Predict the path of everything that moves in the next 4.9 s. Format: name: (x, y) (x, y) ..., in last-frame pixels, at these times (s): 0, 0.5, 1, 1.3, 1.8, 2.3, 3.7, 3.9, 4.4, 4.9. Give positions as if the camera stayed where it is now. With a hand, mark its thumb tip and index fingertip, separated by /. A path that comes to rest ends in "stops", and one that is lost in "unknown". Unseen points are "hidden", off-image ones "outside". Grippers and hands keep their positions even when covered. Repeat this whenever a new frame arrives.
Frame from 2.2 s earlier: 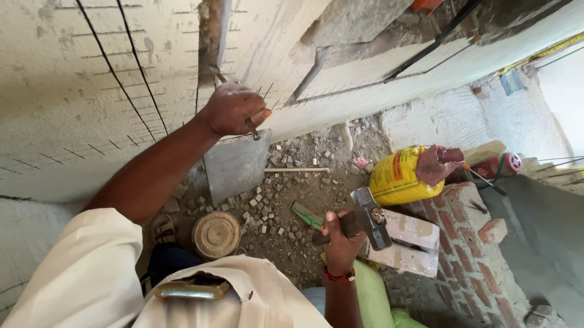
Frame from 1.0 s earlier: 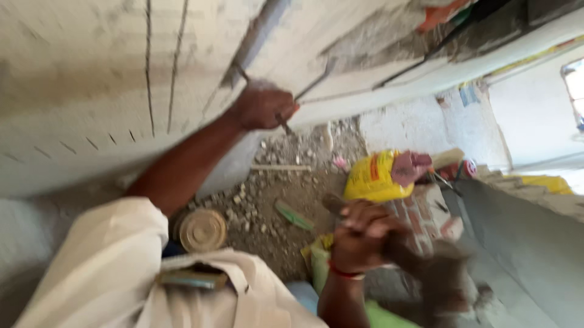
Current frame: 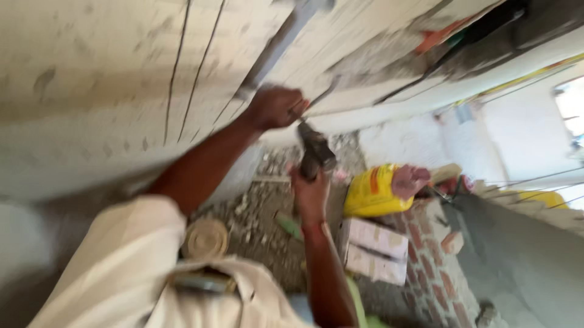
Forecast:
short-handled sledge hammer: (313, 155) (364, 206) (366, 221) (377, 208) (389, 199) (325, 136) (380, 177) (318, 137) (366, 147) (315, 130)
steel chisel: (278, 106) (262, 130) (266, 107) (272, 103) (274, 105) (273, 102) (271, 100) (275, 103) (276, 96) (277, 94)
left hand: (304, 107)/(292, 109) (292, 133)/(281, 134) (294, 111)/(280, 113) (297, 102)/(283, 106) (299, 101)/(286, 106) (298, 98)/(285, 103) (292, 93)/(279, 101) (294, 97)/(282, 101) (293, 88)/(279, 94) (297, 86)/(284, 90)
right hand: (307, 173)/(314, 177) (338, 197)/(345, 201) (336, 209)/(339, 215) (347, 199)/(355, 200) (332, 168)/(336, 165) (306, 150)/(314, 157) (340, 165)/(344, 170) (309, 153)/(316, 157) (327, 147)/(331, 151) (309, 142)/(313, 151)

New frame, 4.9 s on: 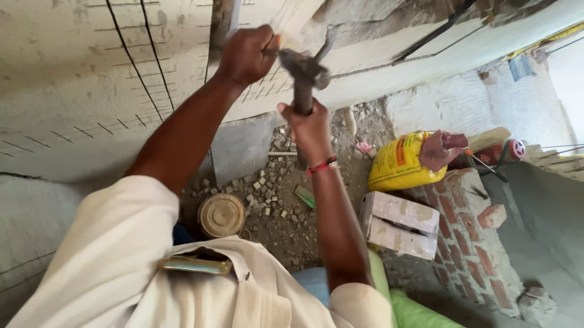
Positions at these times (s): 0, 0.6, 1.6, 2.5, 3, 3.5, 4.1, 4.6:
short-handled sledge hammer: (303, 89) (305, 85) (313, 87) (344, 183) (347, 187) (336, 162) (355, 90) (446, 125)
steel chisel: (258, 50) (254, 53) (241, 38) (251, 81) (250, 73) (247, 48) (251, 46) (251, 46)
left hand: (279, 38)/(266, 45) (274, 38)/(261, 47) (265, 28)/(262, 32) (279, 82)/(264, 87) (275, 67)/(260, 73) (267, 39)/(254, 51) (268, 39)/(261, 46) (276, 34)/(264, 44)
right hand: (297, 105)/(303, 115) (295, 102)/(303, 112) (286, 100)/(300, 96) (322, 182)/(327, 191) (326, 187)/(330, 192) (315, 166)/(321, 171) (318, 104)/(319, 108) (339, 111)/(340, 104)

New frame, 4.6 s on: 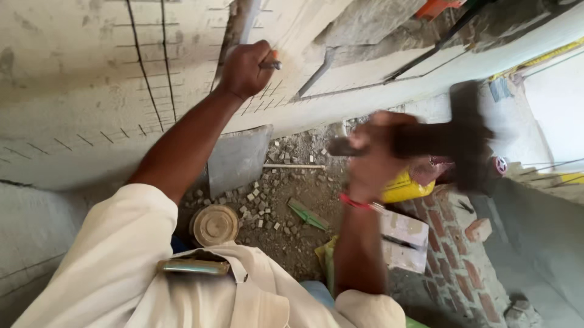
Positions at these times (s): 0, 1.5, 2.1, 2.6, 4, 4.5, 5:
short-handled sledge hammer: (427, 139) (363, 114) (334, 115) (332, 216) (327, 239) stops
steel chisel: (255, 65) (253, 66) (256, 70) (250, 105) (243, 109) (237, 120) (242, 105)
left hand: (278, 55)/(267, 63) (273, 53)/(263, 60) (277, 60)/(268, 67) (277, 109)/(262, 112) (264, 105)/(251, 108) (263, 116)/(246, 124) (266, 101)/(249, 109)
right hand: (334, 124)/(336, 118) (320, 110)/(319, 115) (302, 123)/(311, 124) (315, 212)/(319, 220) (310, 236)/(312, 244) stops

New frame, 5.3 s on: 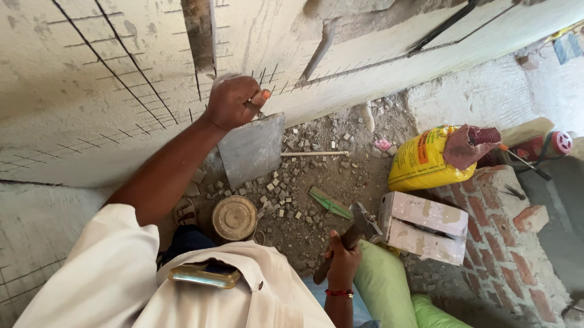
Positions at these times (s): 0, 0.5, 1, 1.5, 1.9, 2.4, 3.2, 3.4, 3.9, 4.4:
short-handled sledge hammer: (352, 235) (347, 242) (336, 245) (338, 248) (340, 246) (339, 247) (339, 244) (338, 243) stops
steel chisel: (242, 98) (230, 105) (186, 93) (156, 71) (159, 44) (165, 50) (193, 96) (196, 109) (173, 72) (179, 73)
left hand: (269, 94)/(250, 103) (258, 110)/(242, 110) (188, 94)/(188, 98) (176, 51)/(178, 66) (181, 42)/(180, 47) (184, 50)/(185, 53) (206, 97)/(204, 95) (209, 106)/(204, 106) (193, 72)/(189, 74) (199, 73)/(196, 72)
right hand: (334, 234)/(336, 240) (327, 240)/(331, 247) (319, 241)/(322, 249) (322, 243)/(325, 252) (325, 242)/(328, 249) (324, 243)/(327, 251) (324, 241)/(326, 248) (323, 240)/(325, 245) (319, 239)/(322, 247) (318, 241)/(320, 248)

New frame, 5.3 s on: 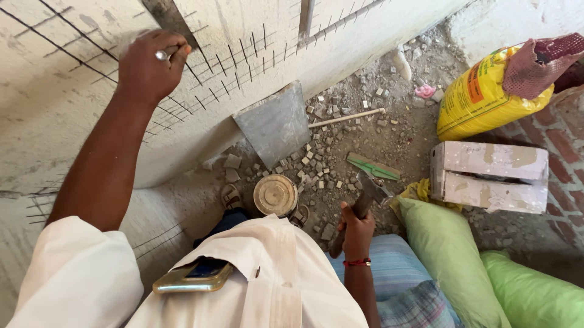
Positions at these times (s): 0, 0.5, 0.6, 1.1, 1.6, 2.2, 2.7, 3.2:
short-handled sledge hammer: (362, 203) (362, 206) (362, 206) (364, 207) (366, 204) (357, 198) (355, 202) (346, 189)
steel chisel: (171, 52) (190, 56) (176, 46) (181, 34) (168, 19) (155, 40) (159, 43) (197, 61)
left hand: (189, 51)/(184, 49) (200, 56)/(202, 53) (191, 48)/(198, 45) (185, 40)/(197, 42) (184, 8)/(183, 28) (177, 30)/(179, 44) (179, 30)/(179, 47) (217, 48)/(200, 62)
right hand: (344, 204)/(348, 212) (344, 206)/(348, 213) (344, 206)/(348, 214) (347, 208)/(352, 212) (348, 206)/(352, 210) (340, 200)/(344, 208) (337, 205)/(342, 214) (328, 196)/(333, 201)

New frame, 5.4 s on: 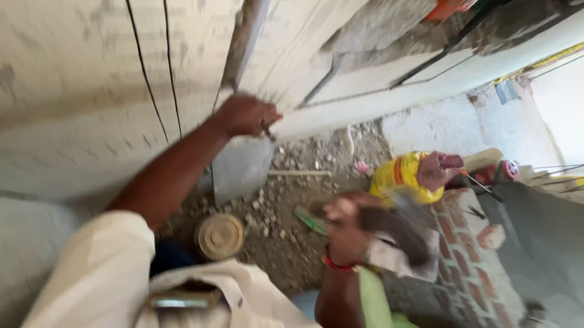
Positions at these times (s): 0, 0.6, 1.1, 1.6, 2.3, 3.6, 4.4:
short-handled sledge hammer: (383, 224) (354, 205) (357, 212) (371, 204) (371, 247) (353, 275) (345, 271)
steel chisel: (250, 112) (254, 113) (246, 110) (243, 116) (242, 123) (236, 140) (231, 126)
left hand: (280, 120)/(272, 118) (282, 119)/(269, 119) (275, 106)/(261, 108) (265, 122)/(275, 110) (267, 133)/(250, 132) (258, 154)/(240, 153) (255, 136)/(237, 136)
right hand: (336, 210)/(337, 202) (329, 203)/(334, 209) (337, 211)/(339, 212) (346, 195)/(342, 186) (344, 234)/(348, 233) (332, 262)/(332, 264) (325, 260)/(327, 261)

